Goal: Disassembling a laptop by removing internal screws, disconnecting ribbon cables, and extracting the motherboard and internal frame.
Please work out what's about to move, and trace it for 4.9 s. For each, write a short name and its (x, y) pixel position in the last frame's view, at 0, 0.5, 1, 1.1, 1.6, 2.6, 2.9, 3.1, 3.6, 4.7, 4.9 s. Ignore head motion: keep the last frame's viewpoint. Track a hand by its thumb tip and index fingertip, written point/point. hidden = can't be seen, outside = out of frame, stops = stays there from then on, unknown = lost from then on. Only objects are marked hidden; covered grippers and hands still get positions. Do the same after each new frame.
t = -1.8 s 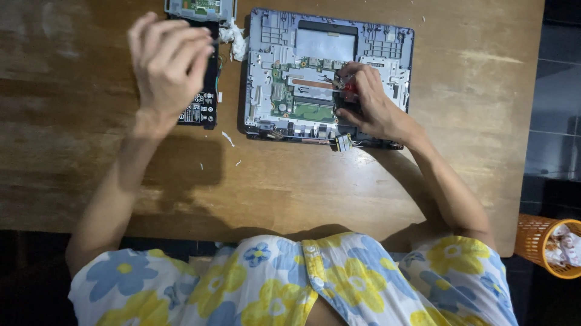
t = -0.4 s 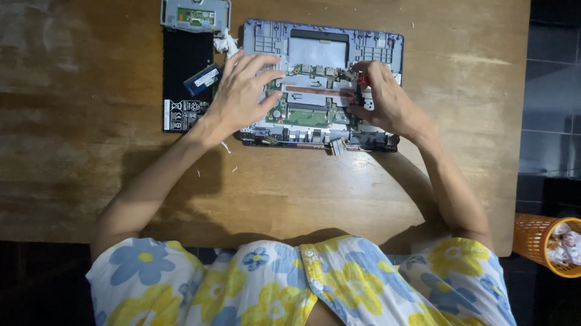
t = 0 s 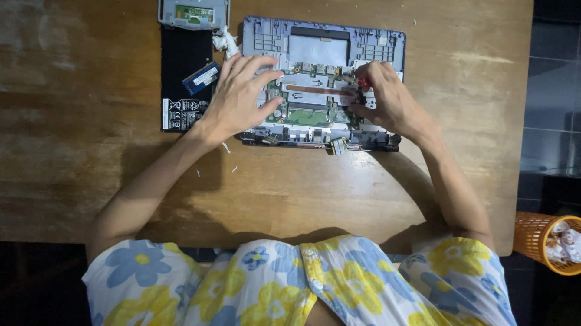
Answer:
heat sink with copper pipe: (316, 90) (316, 90) (316, 90) (317, 90) (317, 83) (201, 64) (180, 61) (174, 63) (185, 74) (181, 84) (181, 84)
green motherboard: (313, 103) (313, 103) (313, 103) (313, 103) (313, 103) (313, 103) (313, 103) (313, 103) (313, 103) (314, 98) (316, 91)
red-handled screwdriver: (360, 82) (361, 84) (354, 90) (354, 90) (360, 85) (374, 76) (375, 73) (375, 72) (374, 73) (385, 70) (390, 62)
left hand: (282, 100)/(280, 74) (281, 96)/(279, 74) (281, 92)/(281, 79) (281, 91)/(281, 80) (287, 88)/(290, 74) (162, 63)/(162, 68) (141, 72)/(138, 82) (140, 77)/(137, 87) (163, 99)/(163, 101) (262, 109)/(266, 87) (261, 107)/(268, 85)
right hand: (353, 107)/(362, 84) (357, 108)/(364, 85) (355, 102)/(362, 90) (357, 101)/(362, 90) (357, 103)/(366, 90) (366, 86)/(376, 83) (367, 85)/(376, 82) (368, 86)/(376, 81) (366, 87)/(374, 80) (363, 99)/(375, 86) (364, 94)/(380, 79)

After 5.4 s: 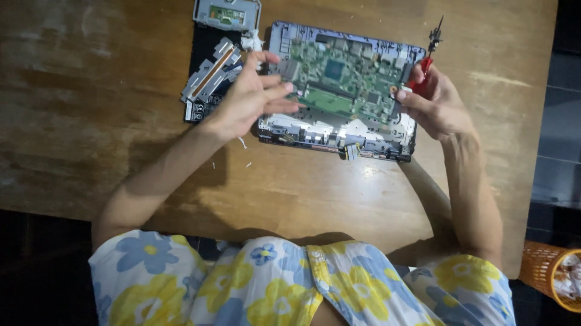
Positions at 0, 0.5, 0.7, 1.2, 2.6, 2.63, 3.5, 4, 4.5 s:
green motherboard: (345, 78) (230, 19) (226, 35) (223, 39) (221, 33) stops
silver metal internal frame: (336, 120) (336, 120) (336, 120) (336, 120) (346, 88) (347, 88) (344, 90) (343, 89) (344, 83)
red-handled screwdriver: (427, 63) (441, 56) (440, 55) (421, 58) (452, 51) (452, 51) (441, 48) (441, 46) (457, 42)
left hand: (288, 90)/(280, 63) (191, 57)/(181, 42) (188, 68)/(177, 57) (191, 80)/(179, 68) (269, 98)/(269, 83) (270, 98)/(271, 85) (272, 90)/(272, 91) (270, 89)/(271, 89) (271, 85)/(271, 84)
right hand: (398, 96)/(421, 84) (408, 73)/(419, 76) (408, 73)/(421, 75) (401, 67)/(407, 62) (403, 62)/(429, 63) (403, 62)/(430, 63) (411, 60)/(429, 65) (409, 60)/(428, 63) (418, 54)/(437, 59)

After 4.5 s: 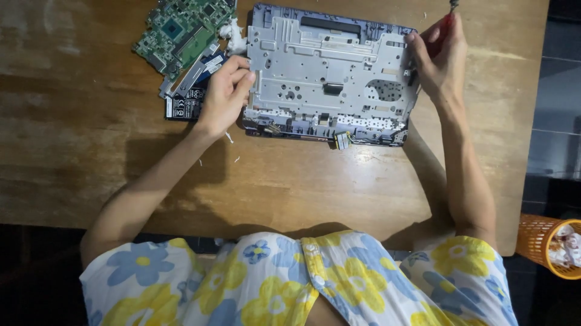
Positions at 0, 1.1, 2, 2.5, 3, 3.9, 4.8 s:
silver metal internal frame: (330, 72) (156, 41) (163, 45) stops
red-handled screwdriver: (450, 20) (418, 25) (260, 91) (209, 106) (196, 88) stops
left hand: (254, 76)/(254, 75) (122, 77)/(122, 73) (139, 98)/(116, 80) (135, 107)/(104, 81) (206, 84)/(193, 53) (230, 103)/(232, 94) (235, 114)/(236, 99)
right hand: (409, 34)/(430, 37) (417, 25)/(412, 45) (301, 76)/(296, 70) (250, 90)/(234, 87) (244, 90)/(234, 82) (300, 63)/(291, 50) (373, 23)/(372, 12)

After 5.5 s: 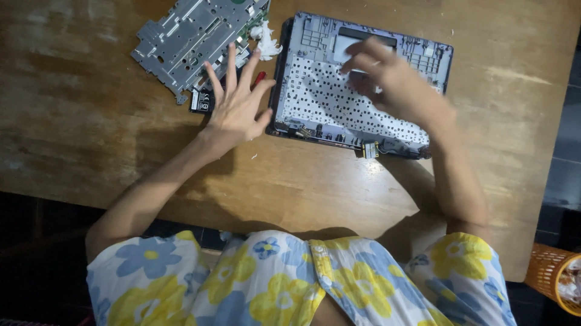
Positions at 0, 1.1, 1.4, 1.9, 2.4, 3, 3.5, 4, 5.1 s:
gray laptop chassis with keyboard: (361, 85) (377, 87) (374, 91) (394, 78) (376, 88) (379, 88) (365, 85) stops
thin black brush: hidden hidden hidden hidden (265, 73) (261, 63) (261, 57) (270, 46) (308, 48)
left hand: (267, 113)/(270, 86) (269, 121)/(278, 87) (271, 129)/(279, 88) (273, 114)/(273, 102) (263, 98)/(254, 90) (257, 90)/(256, 92) (280, 77)/(277, 81) (281, 79)/(279, 75) (309, 63)/(330, 83)
right hand: (348, 86)/(344, 72) (338, 42)/(360, 26) (331, 42)/(355, 42) (365, 18)/(396, 32) (338, 37)/(368, 39) (453, 31)/(477, 11) (448, 66)/(457, 41) (456, 67)/(462, 45) (416, 75)/(417, 52)

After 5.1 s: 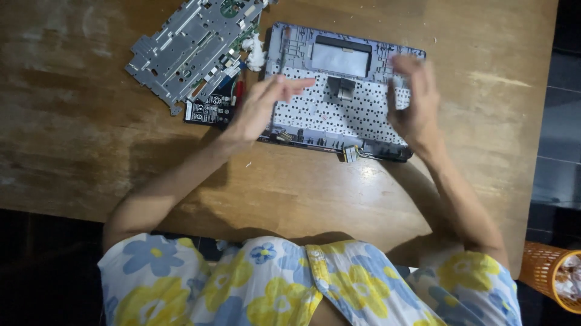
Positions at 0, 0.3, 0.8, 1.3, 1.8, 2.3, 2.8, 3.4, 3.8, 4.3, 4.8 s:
thin black brush: (282, 62) (308, 73) (290, 60) (275, 88) (272, 96) (273, 98) (275, 96) (271, 107) (273, 100) (275, 96) (275, 86)
left hand: (283, 74)/(305, 92) (307, 86)/(335, 84) (336, 162)/(342, 126) (334, 159)/(340, 128) (336, 155)/(339, 133) (335, 155)/(339, 134) (334, 155)/(338, 136) (332, 156)/(336, 139) (334, 154)/(338, 134) (334, 154)/(339, 133) (334, 157)/(340, 129)
right hand: (386, 83)/(384, 62) (307, 123)/(301, 117) (296, 48)/(293, 55) (278, 81)/(278, 87) (273, 95)/(273, 97) (272, 97)/(273, 99) (273, 98)/(273, 100) (268, 105)/(268, 106) (271, 103)/(272, 105) (273, 100)/(274, 101) (276, 86)/(279, 89)

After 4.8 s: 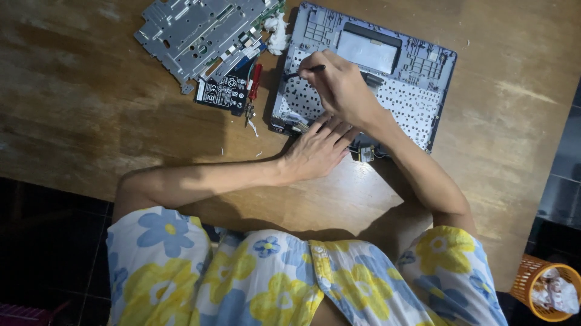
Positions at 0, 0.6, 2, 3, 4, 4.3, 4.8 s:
thin black brush: (302, 72) (306, 70) (309, 50) (308, 43) (319, 25) (319, 24) (321, 3)
right hand: (304, 72)/(305, 76) (311, 66)/(307, 70) (316, 46)/(313, 52) (313, 44)/(312, 47) (329, 17)/(321, 27) (328, 17)/(320, 26) (328, 5)/(320, 8)

